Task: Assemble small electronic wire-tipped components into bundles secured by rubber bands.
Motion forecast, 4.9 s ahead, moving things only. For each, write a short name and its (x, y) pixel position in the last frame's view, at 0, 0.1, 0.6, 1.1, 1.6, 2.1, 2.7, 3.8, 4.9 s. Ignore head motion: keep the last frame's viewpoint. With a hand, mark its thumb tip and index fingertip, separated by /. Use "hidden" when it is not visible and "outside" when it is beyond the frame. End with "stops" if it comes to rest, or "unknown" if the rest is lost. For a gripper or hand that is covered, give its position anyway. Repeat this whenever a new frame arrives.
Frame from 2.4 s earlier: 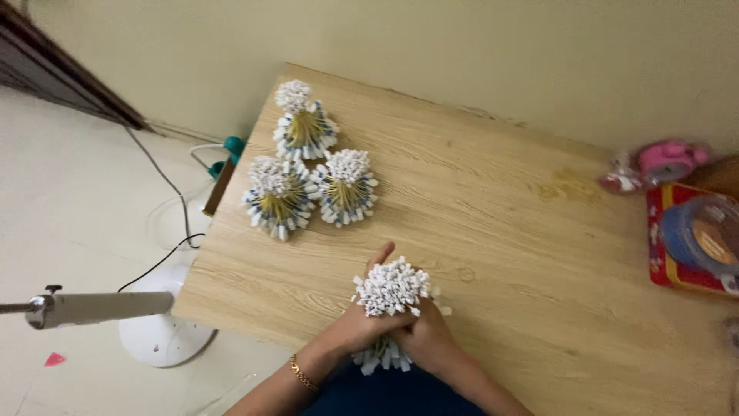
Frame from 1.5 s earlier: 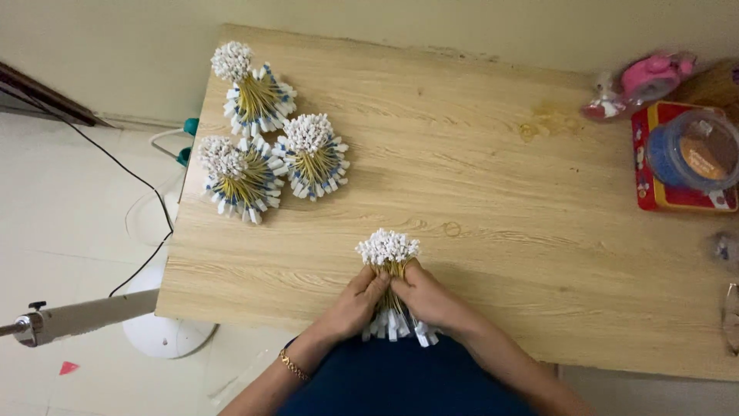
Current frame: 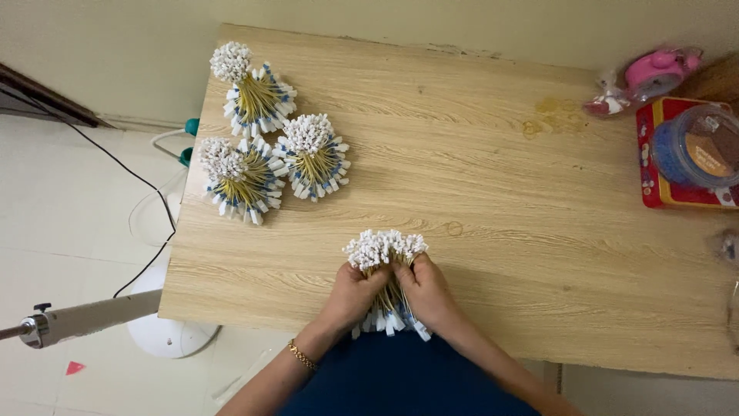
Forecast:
large bundle of yellow wires with white connectors: (387, 281) (388, 282) (376, 282) (336, 250) (301, 253) (353, 264) (382, 254) (373, 248) (387, 224)
small bunch of yellow wires with white connectors: hidden hidden hidden (463, 247) (573, 244) (554, 224) (561, 233) stops
left hand: (386, 276)/(386, 262) (387, 280)/(386, 264) (389, 268)/(385, 250) (328, 220)/(335, 237) (290, 209)/(298, 214) (362, 252)/(365, 258) (394, 256)/(402, 239) (395, 257)/(396, 225) (398, 211)/(403, 199)
right hand: (397, 268)/(401, 272) (401, 265)/(403, 272) (403, 263)/(396, 272) (469, 218)/(459, 218) (539, 232)/(546, 242) (516, 221)/(536, 204) (454, 233)/(457, 238) (477, 263)/(463, 262) (506, 209)/(455, 181)

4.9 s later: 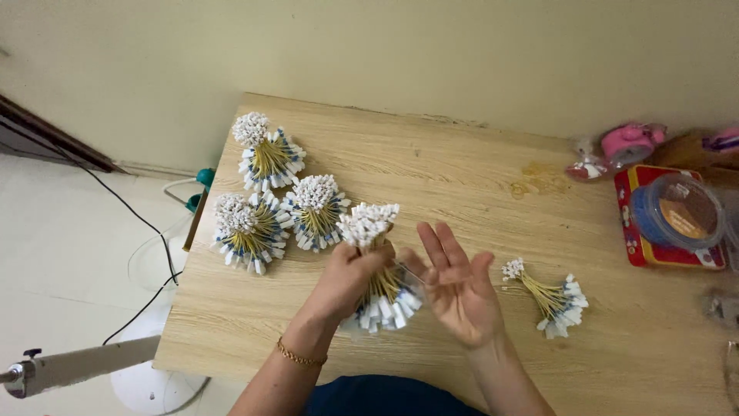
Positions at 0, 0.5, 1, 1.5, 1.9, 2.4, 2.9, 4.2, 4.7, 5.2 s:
large bundle of yellow wires with white connectors: (376, 266) (335, 258) (368, 264) (352, 271) (362, 272) (363, 265) (371, 245) (364, 119) stops
banded bundle of yellow wires with white connectors: (316, 210) (316, 210) (316, 210) (316, 210) (316, 210) (316, 210) (316, 210) (316, 210) (309, 198) (369, 178)
left hand: (388, 255)/(392, 243) (368, 272)/(366, 257) (386, 298)/(387, 249) (386, 284)/(376, 254) (384, 280)/(373, 262) (384, 280)/(371, 253) (394, 268)/(377, 214) (310, 285)/(286, 264) stops
right hand: (483, 255)/(437, 229) (363, 297)/(367, 245) (389, 271)/(393, 256) (375, 283)/(365, 240) (379, 232)/(373, 220) (431, 198)/(405, 186) (366, 262)/(376, 242) (360, 119)/(368, 114) (313, 218)/(324, 168) (382, 159)/(367, 161)

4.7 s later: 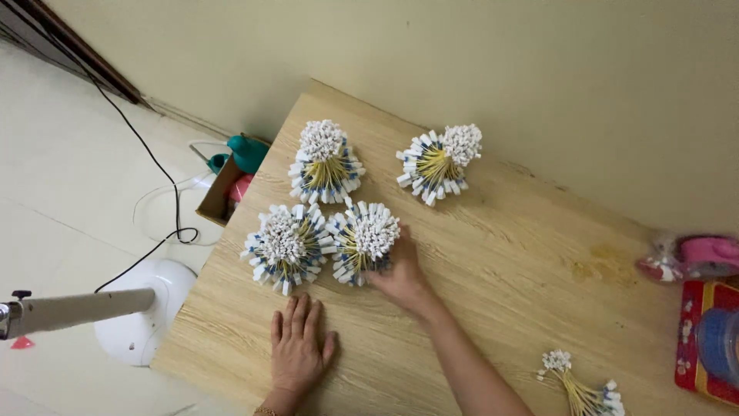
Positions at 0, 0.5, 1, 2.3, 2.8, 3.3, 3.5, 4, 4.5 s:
banded bundle of yellow wires with white connectors: (365, 242) (435, 237) (423, 233) (436, 237) stops
banded bundle of yellow wires with white connectors: (324, 163) (324, 163) (324, 163) (387, 147) (398, 145) stops
banded bundle of yellow wires with white connectors: (286, 246) (286, 246) (286, 246) (286, 246) (281, 251) (379, 241) (372, 224) stops
left hand: (334, 336)/(314, 303) (334, 339)/(314, 305) (337, 339)/(317, 307) (341, 340)/(321, 309) (338, 339)/(320, 308) (341, 338)/(323, 307) (344, 337)/(325, 306) (338, 334)/(323, 303) (355, 334)/(340, 303)
right hand: (367, 273)/(395, 217) (464, 230)/(443, 223) (416, 243)/(441, 228) (383, 140)/(402, 130) (281, 268)/(303, 214) (392, 226)/(371, 224) (386, 217)/(377, 218) (395, 330)/(392, 310) outside

